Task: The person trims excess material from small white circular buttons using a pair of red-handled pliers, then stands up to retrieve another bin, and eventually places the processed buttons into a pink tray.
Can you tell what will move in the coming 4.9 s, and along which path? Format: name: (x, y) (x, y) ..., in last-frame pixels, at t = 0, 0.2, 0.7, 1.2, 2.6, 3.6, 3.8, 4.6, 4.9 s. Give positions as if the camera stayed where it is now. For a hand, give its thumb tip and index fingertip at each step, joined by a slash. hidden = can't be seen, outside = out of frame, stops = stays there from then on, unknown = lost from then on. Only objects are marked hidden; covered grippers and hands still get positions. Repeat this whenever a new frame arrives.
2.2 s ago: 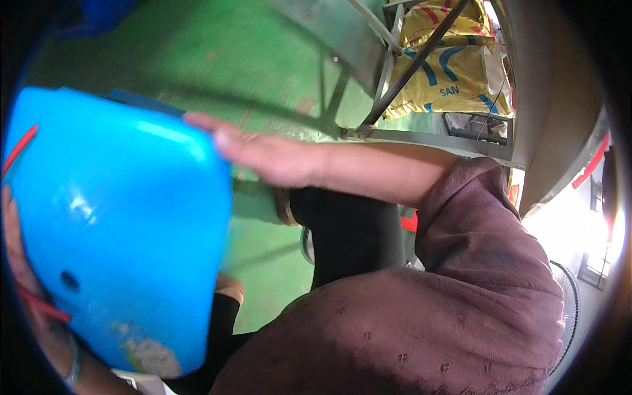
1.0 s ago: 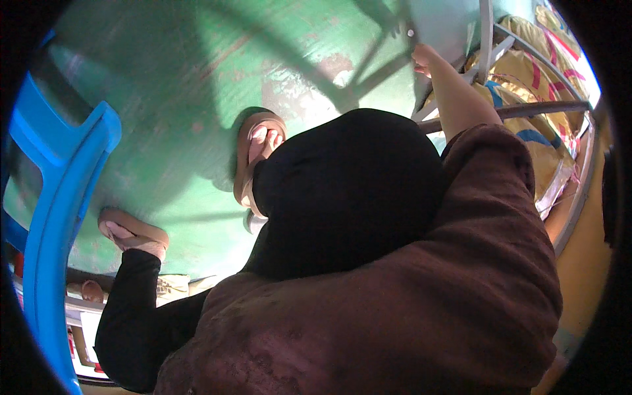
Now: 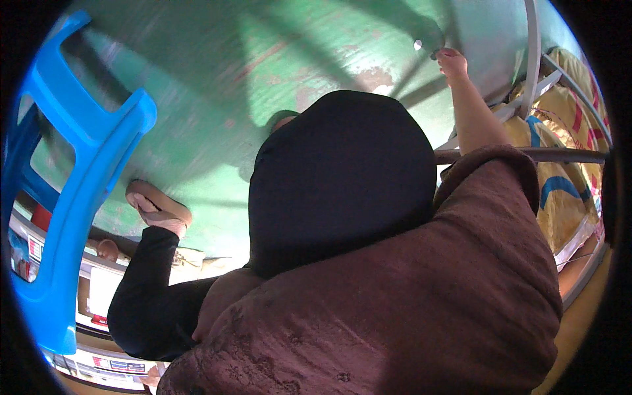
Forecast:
blue plastic stool: (77, 193) (79, 193) (85, 183) (23, 253) (101, 117) stops
small white round button: (418, 44) (408, 46) (166, 66) hidden hidden hidden hidden hidden hidden
right hand: (434, 52)/(438, 51) (411, 47)/(423, 46) (393, 32)/(396, 29) (41, 140)/(42, 132) unknown

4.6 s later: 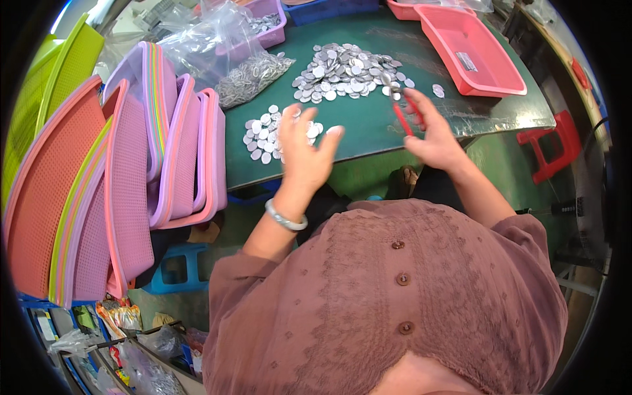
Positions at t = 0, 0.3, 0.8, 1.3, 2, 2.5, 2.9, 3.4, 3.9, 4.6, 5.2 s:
red-handled pliers: (403, 107) (426, 79) (419, 72) (408, 49) (406, 43) stops
pink mesh tray: (470, 54) (470, 54) (470, 54) (470, 54) (526, 111) (449, 180) (314, 193) (312, 198) (314, 197) (313, 201) (303, 213)
small batch of white buttons: (269, 135) (286, 134) (291, 129) (295, 124) (275, 135) (275, 135) (275, 135) (277, 159) (306, 201) (306, 202) (304, 222)
left hand: (338, 133)/(311, 113) (297, 142)/(257, 112) (298, 140)/(281, 123) (296, 132)/(280, 114) (410, 194)/(412, 179) (384, 159)/(393, 179) (285, 210)/(292, 201) (280, 221)/(286, 206) (282, 224)/(287, 211) (281, 228)/(285, 211) (272, 254)/(283, 239)
right hand: (411, 139)/(407, 93) (431, 106)/(431, 72) (423, 99)/(425, 67) (400, 56)/(404, 40) (551, 167)/(553, 147) (486, 202)/(482, 193) (304, 180)/(288, 156) (278, 179)/(266, 163) (292, 145)/(285, 116) (260, 175)/(246, 155) (340, 203)/(330, 180)

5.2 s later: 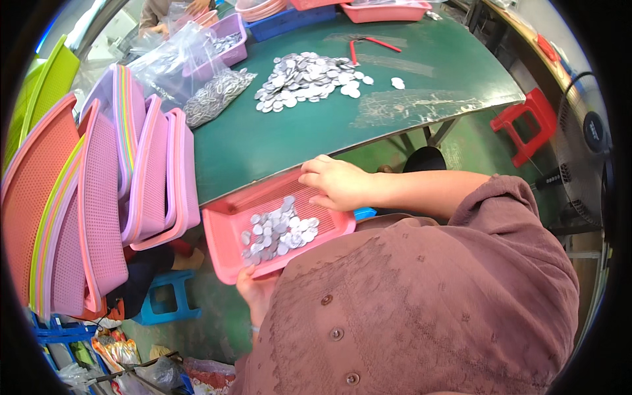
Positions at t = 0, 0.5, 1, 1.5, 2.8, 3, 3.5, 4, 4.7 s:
red-handled pliers: (366, 44) (366, 44) (366, 44) (366, 44) (366, 44) (366, 44) (366, 44) (353, 39) (308, 55)
pink mesh tray: (276, 222) (278, 249) (279, 220) (256, 80) (431, 55) (421, 56) (419, 52) (434, 50) (378, 22)
small batch of white buttons: (279, 231) (284, 272) (283, 249) (238, 88) (429, 62) (414, 65) (413, 62) (427, 62) (373, 29)
left hand: (252, 268)/(262, 253) (264, 315)/(265, 292) (247, 311)/(243, 279) (185, 82)/(210, 78) (380, 50)/(378, 54) (366, 76)/(366, 71) (332, 64)/(326, 59) (350, 45)/(338, 50) (296, 65)/(299, 66)
right hand: (312, 207)/(299, 185) (312, 203)/(301, 169) (321, 150)/(309, 122) (390, 55)/(374, 56) (491, 61)/(482, 56) (478, 54)/(466, 52) (467, 45)/(459, 44) (486, 49)/(478, 42) (446, 9)/(437, 0)

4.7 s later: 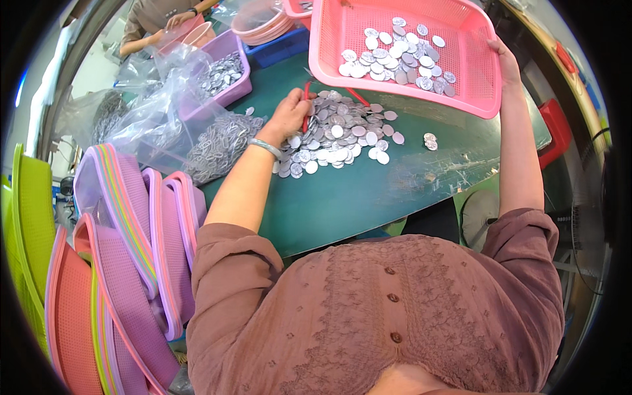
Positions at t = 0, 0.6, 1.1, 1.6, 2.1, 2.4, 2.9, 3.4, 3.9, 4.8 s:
red-handled pliers: (324, 94) (332, 110) (360, 100) (378, 140) (385, 150) (377, 158) (349, 173) (354, 176) (426, 156) (436, 133)
pink mesh tray: (405, 49) (336, 37) (355, 36) (336, 54) (322, 78) (322, 79) (318, 82) (320, 98) stops
small batch of white buttons: (398, 57) (334, 46) (350, 45) (335, 66) (323, 95) (322, 96) (319, 97) stops
left hand: (309, 103)/(312, 101) (317, 132)/(322, 122) (346, 105)/(353, 100) (353, 140)/(364, 134) (359, 145)/(372, 129) (350, 166)/(364, 143) (329, 200)/(338, 177) (332, 200)/(338, 189) (330, 179)/(334, 173) (311, 184)/(320, 177)
right hand: (487, 42)/(476, 28) outside (438, 2)/outside (410, 14)/(402, 2) (375, 43)/(371, 36) (373, 48)/(366, 41) (370, 47)/(366, 42) (391, 138)/(363, 132) (442, 174)/(405, 150) (457, 171)/(439, 157)

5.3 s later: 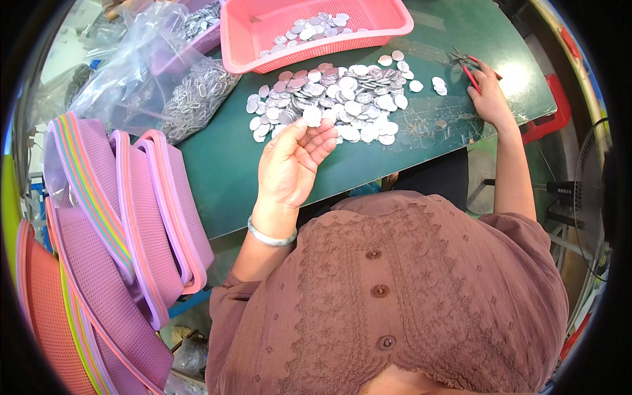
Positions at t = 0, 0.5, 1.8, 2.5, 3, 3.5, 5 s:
red-handled pliers: (472, 70) (469, 71) (369, 137) (369, 138) (370, 139) (370, 141) (370, 135)
small white round button: (312, 117) (322, 118) (318, 136) (316, 139) (316, 138) (317, 139) (319, 133)
left hand: (298, 123)/(315, 119) (311, 126)/(326, 121) (318, 136)/(322, 125) (318, 136)/(321, 132) (319, 135)/(322, 132) (321, 136)/(324, 132) (319, 131)/(323, 123)
right hand: (473, 86)/(472, 71) (468, 75)/(472, 63) (378, 158)/(385, 150) unknown

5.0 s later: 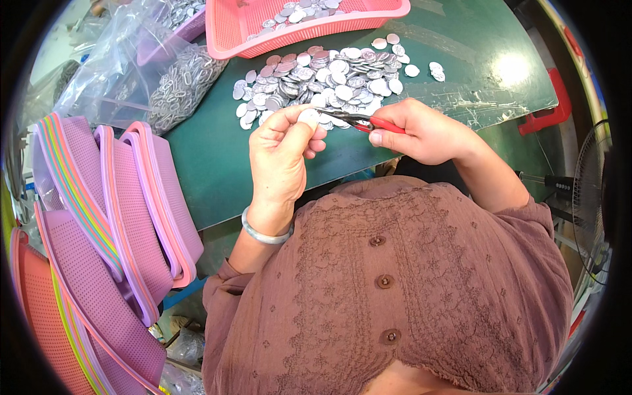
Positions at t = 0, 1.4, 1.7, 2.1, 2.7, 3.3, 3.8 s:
red-handled pliers: (363, 121) (474, 54) stops
small white round button: (308, 118) (395, 98) (426, 88) (432, 85) (444, 84) stops
left hand: (308, 117)/(313, 109) (389, 94)/(390, 95) (421, 85)/(421, 86) (427, 84)/(428, 84) (394, 71)/(395, 67) (338, 78)/(339, 72) (318, 83)/(320, 77)
right hand: (372, 141)/(393, 140) (464, 60)/(471, 44) (466, 79)/(464, 71) (447, 93)/(445, 88) (457, 85)/(459, 86) (446, 87)/(451, 79) (445, 85)/(448, 78)

